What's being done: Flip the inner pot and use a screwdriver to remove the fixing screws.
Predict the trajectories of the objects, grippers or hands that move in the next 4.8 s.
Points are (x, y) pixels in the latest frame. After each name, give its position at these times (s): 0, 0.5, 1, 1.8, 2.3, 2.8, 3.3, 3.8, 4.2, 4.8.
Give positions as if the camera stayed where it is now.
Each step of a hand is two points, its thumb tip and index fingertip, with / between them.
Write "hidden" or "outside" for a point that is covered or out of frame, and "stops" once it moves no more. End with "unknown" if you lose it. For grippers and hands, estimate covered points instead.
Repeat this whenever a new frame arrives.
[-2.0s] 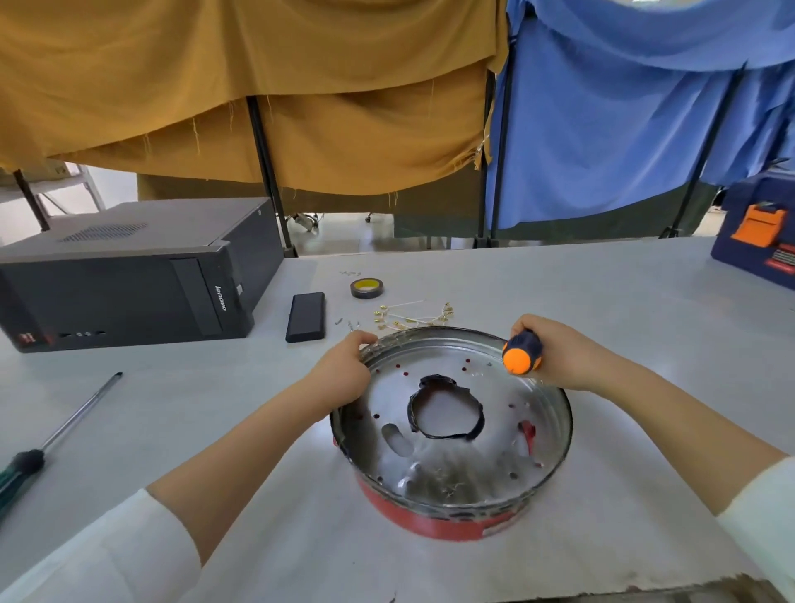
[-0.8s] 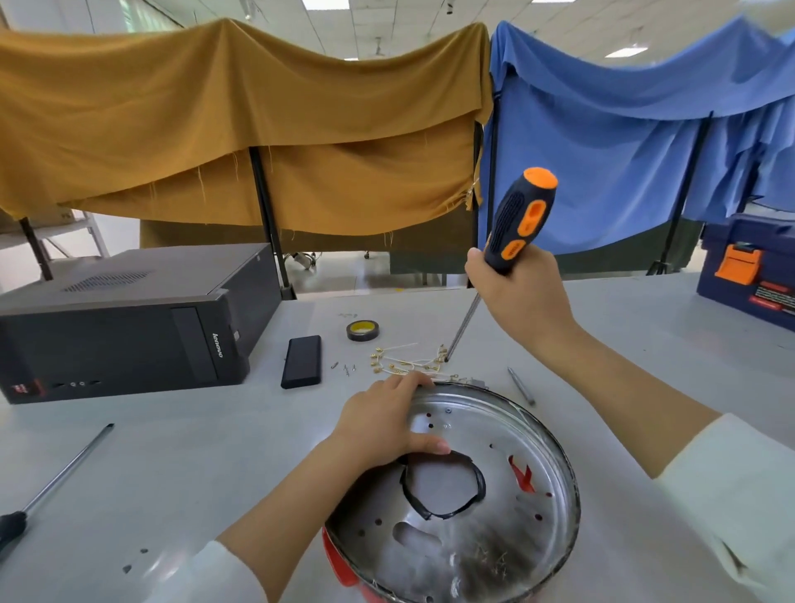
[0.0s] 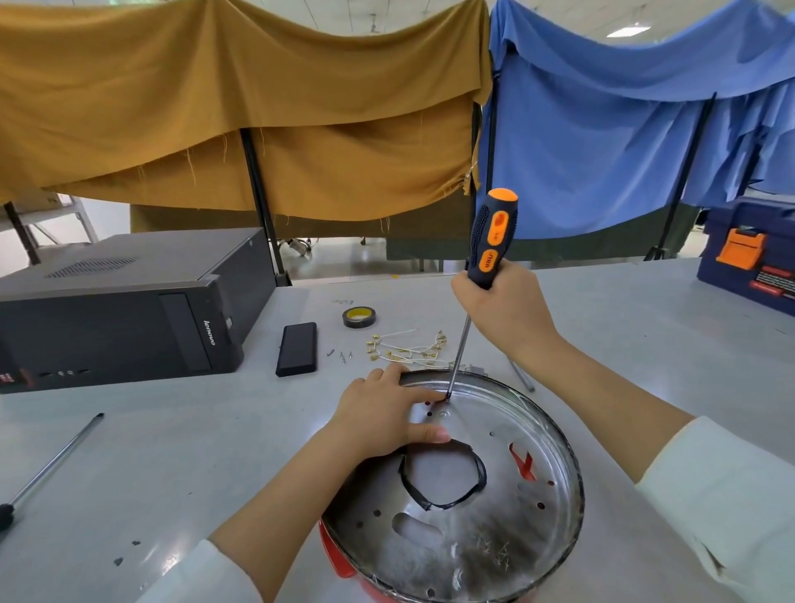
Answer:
navy and orange screwdriver: (482, 276) (446, 269) (453, 263) (448, 270) (453, 264) (450, 264) (442, 270) (441, 273) (456, 269) (443, 275)
right hand: (461, 279)/(478, 299) (433, 262)/(444, 283) (443, 254)/(452, 275) (422, 273)/(437, 286) (425, 252)/(445, 233) (415, 252)/(438, 265) (401, 260)/(436, 264) (397, 250)/(425, 252) (419, 226)/(441, 246) (411, 223)/(435, 234)

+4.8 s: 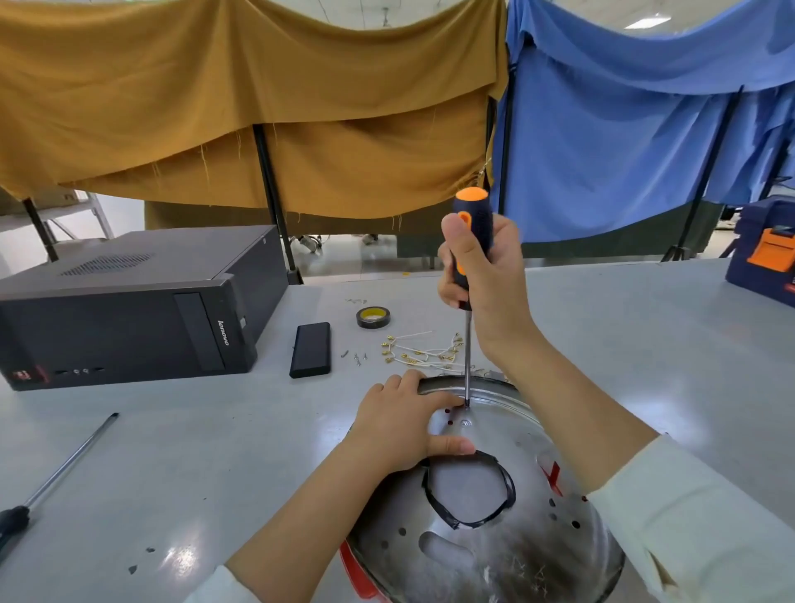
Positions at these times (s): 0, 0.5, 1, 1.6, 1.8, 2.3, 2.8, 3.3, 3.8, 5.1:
navy and orange screwdriver: (470, 280) (474, 279) (479, 275) (486, 273) (472, 275) (479, 273) (476, 273) (472, 270) (444, 275) (482, 270)
left hand: (473, 440)/(460, 391) (473, 440)/(461, 390) (474, 438)/(461, 389) (476, 440)/(462, 389) (475, 440)/(462, 390) (476, 439)/(462, 389) (475, 440)/(460, 391) (475, 440)/(462, 391) (475, 397)/(460, 397) (464, 392)/(451, 397)
right hand: (437, 224)/(460, 235) (495, 201)/(442, 240) (478, 238)/(463, 253) (499, 243)/(461, 262) (483, 246)/(449, 266) (484, 255)/(461, 273) (497, 256)/(445, 275) (476, 265)/(462, 274) (446, 280)/(437, 283) (461, 273)/(474, 277)

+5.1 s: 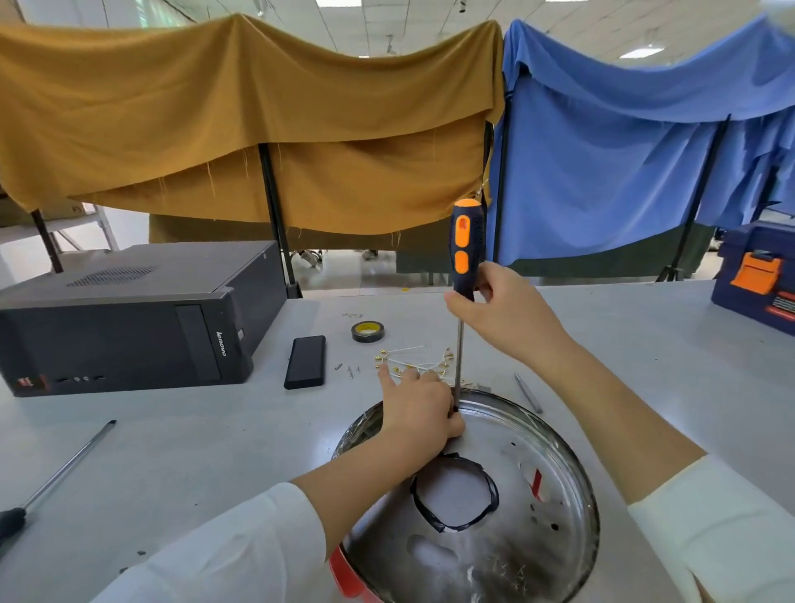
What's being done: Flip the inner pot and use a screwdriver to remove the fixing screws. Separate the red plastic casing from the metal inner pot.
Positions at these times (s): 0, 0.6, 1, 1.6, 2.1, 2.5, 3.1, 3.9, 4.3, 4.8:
navy and orange screwdriver: (463, 288) (548, 281) (477, 366) (466, 376) (468, 375) (510, 332) (600, 432) (603, 462) stops
round metal inner pot: (466, 500) (464, 504) (464, 504) (469, 513) (471, 513) (466, 514) (460, 511) (458, 513) (506, 425) (537, 426)
red plastic ring casing: (349, 577) (345, 572) (345, 572) (345, 572) (345, 572) (345, 572) (344, 571) (340, 576) (444, 534) (317, 501)
small fixing screw: hidden hidden (372, 364) (355, 369) (345, 373) (338, 368) stops
left hand: (450, 405)/(438, 409) (449, 398)/(450, 399) (370, 363)/(361, 365) (334, 374)/(341, 376) (338, 362)/(343, 358) (388, 386)/(389, 392) (381, 420)/(386, 408) (365, 426)/(379, 422) (362, 438)/(360, 423) (266, 429)/(287, 410)
right hand: (446, 291)/(458, 295) (480, 274)/(488, 262) (455, 376)/(449, 364) (444, 416)/(449, 386) (442, 414)/(449, 383) (519, 304)/(477, 320) (573, 437)/(575, 401) (525, 441)/(530, 446) (595, 415)/(598, 431) (624, 425)/(630, 438)

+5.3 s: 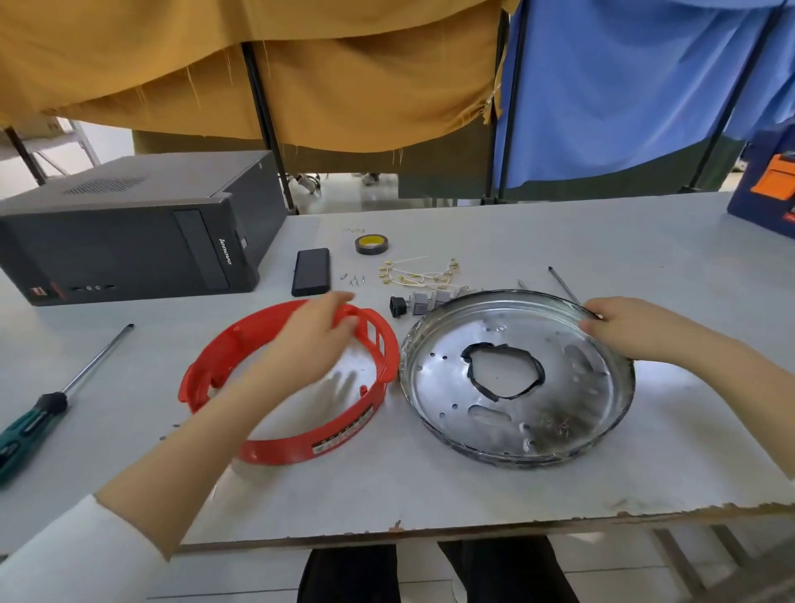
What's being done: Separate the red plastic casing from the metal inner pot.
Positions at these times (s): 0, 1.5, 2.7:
navy and orange screwdriver: (571, 295) (579, 302) (597, 303)
round metal inner pot: (517, 377) (539, 384) (529, 367)
left hand: (353, 314)/(353, 290) (433, 364)/(438, 314) (433, 337)/(428, 326)
right hand: (580, 320)/(589, 336) (520, 296)/(536, 298) (526, 335)/(516, 322)

